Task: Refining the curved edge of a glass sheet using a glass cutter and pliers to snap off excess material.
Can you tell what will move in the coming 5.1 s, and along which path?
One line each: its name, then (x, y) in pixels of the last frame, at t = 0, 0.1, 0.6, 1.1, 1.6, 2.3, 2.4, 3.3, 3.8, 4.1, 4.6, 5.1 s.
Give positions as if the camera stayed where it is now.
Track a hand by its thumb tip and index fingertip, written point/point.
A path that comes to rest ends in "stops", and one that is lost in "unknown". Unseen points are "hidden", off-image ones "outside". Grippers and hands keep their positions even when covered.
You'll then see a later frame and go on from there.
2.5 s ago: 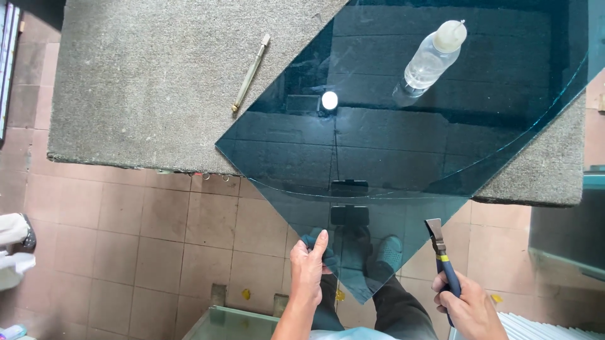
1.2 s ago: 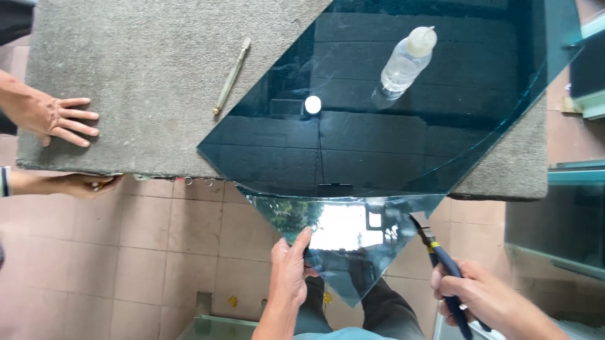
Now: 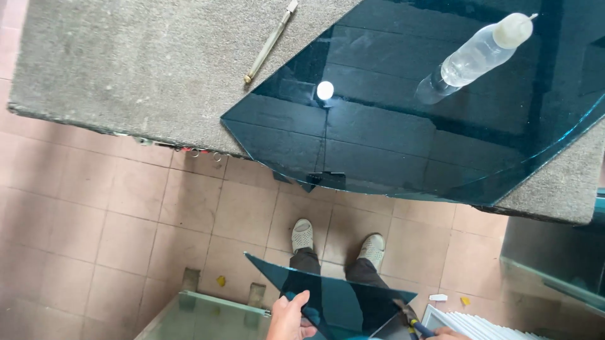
large dark teal glass sheet: (454, 80) (454, 80) (454, 80) (454, 80) (454, 80) (454, 80) (454, 80) (454, 80) (454, 80) (410, 128) (410, 129) (407, 136)
triangular teal glass offcut: (336, 302) (332, 282) hidden hidden hidden hidden hidden hidden hidden hidden hidden hidden
blue-handled glass pliers: (416, 324) (399, 299) (400, 299) (401, 299) (266, 235) (237, 205) (235, 205) (243, 210) (239, 200) (239, 199) (246, 216) (247, 212)
left hand: (303, 288)/(290, 302) (300, 262)/(298, 275) (272, 279)/(274, 280) (215, 212)/(218, 212) (214, 67)/(186, 35) (224, 75)/(203, 38) (224, 76)/(203, 39) (223, 74)/(203, 39) (228, 93)/(213, 88) (238, 109)/(223, 107) (244, 129)/(225, 118) (244, 128)/(227, 118)
right hand: outside (410, 315)/(396, 320) unknown

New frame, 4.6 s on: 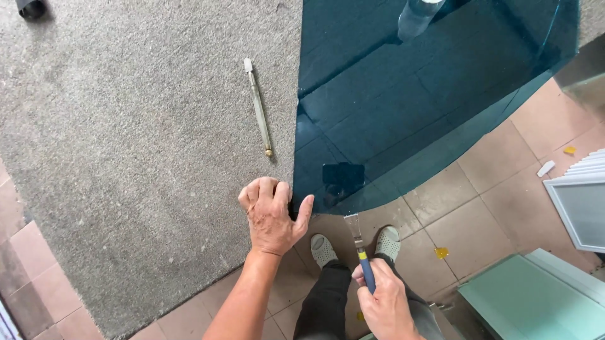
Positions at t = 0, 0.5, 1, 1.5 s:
large dark teal glass sheet: (416, 66) (413, 77) (404, 84) (406, 80)

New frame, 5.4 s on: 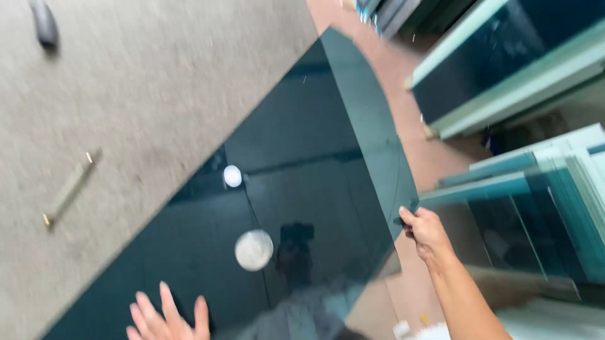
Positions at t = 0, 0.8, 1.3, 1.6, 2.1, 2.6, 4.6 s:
large dark teal glass sheet: (265, 222) (283, 244) stops
clear plastic squeeze bottle: (253, 249) (253, 249) (228, 249) outside outside outside (441, 204)
left hand: (201, 299)/(163, 284) (205, 296)/(171, 264) (203, 296)/(169, 265) (203, 293)/(168, 264) (203, 293)/(170, 263) (203, 295)/(172, 262) (204, 297)/(167, 264)
right hand: (401, 210)/(404, 218) (237, 310)/(280, 257) (199, 265)/(227, 237) outside outside outside (401, 186)/(415, 191)

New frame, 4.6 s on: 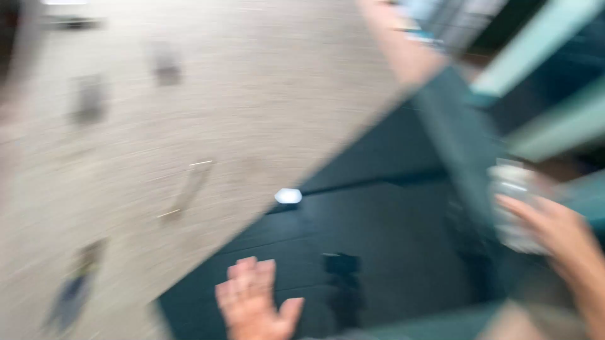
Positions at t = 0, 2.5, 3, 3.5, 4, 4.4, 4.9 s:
blue-handled glass pliers: (78, 283) outside outside outside outside outside outside
clear plastic squeeze bottle: (516, 208) (222, 163) stops
left hand: (272, 300)/(238, 265) outside unknown
right hand: (469, 190)/(484, 196) outside unknown

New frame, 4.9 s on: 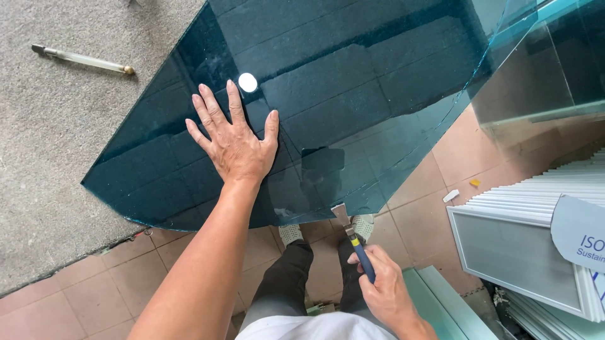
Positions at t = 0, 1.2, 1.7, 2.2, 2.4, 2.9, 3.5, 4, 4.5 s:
large dark teal glass sheet: (317, 85) (295, 96) (287, 103) (279, 110) (272, 104) (249, 109) stops
blue-handled glass pliers: (357, 246) (504, 169) (559, 120) (487, 208) (459, 243) (398, 224) (392, 215) (388, 220) (390, 220)
left hand: (273, 112)/(227, 81) (214, 202)/(230, 202) unknown
right hand: (361, 272)/(349, 262) (510, 198)/(492, 180) (552, 143)/(532, 132) unknown

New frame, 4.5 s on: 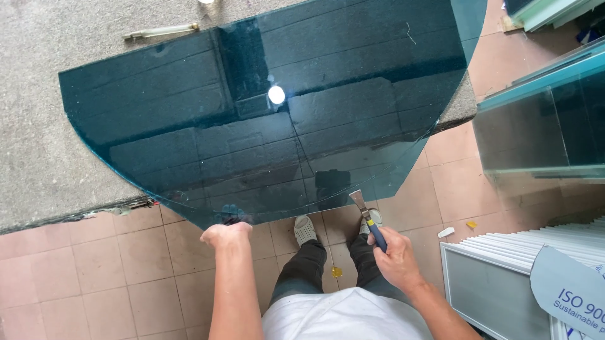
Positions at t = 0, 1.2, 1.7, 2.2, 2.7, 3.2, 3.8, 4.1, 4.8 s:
left hand: (205, 242)/(219, 226) (206, 241)/(217, 221) (202, 227)/(214, 224) (231, 212)/(233, 220) stops
right hand: (379, 245)/(370, 245) (374, 243)/(367, 241) (375, 244)/(368, 243) (381, 244)/(380, 249) stops

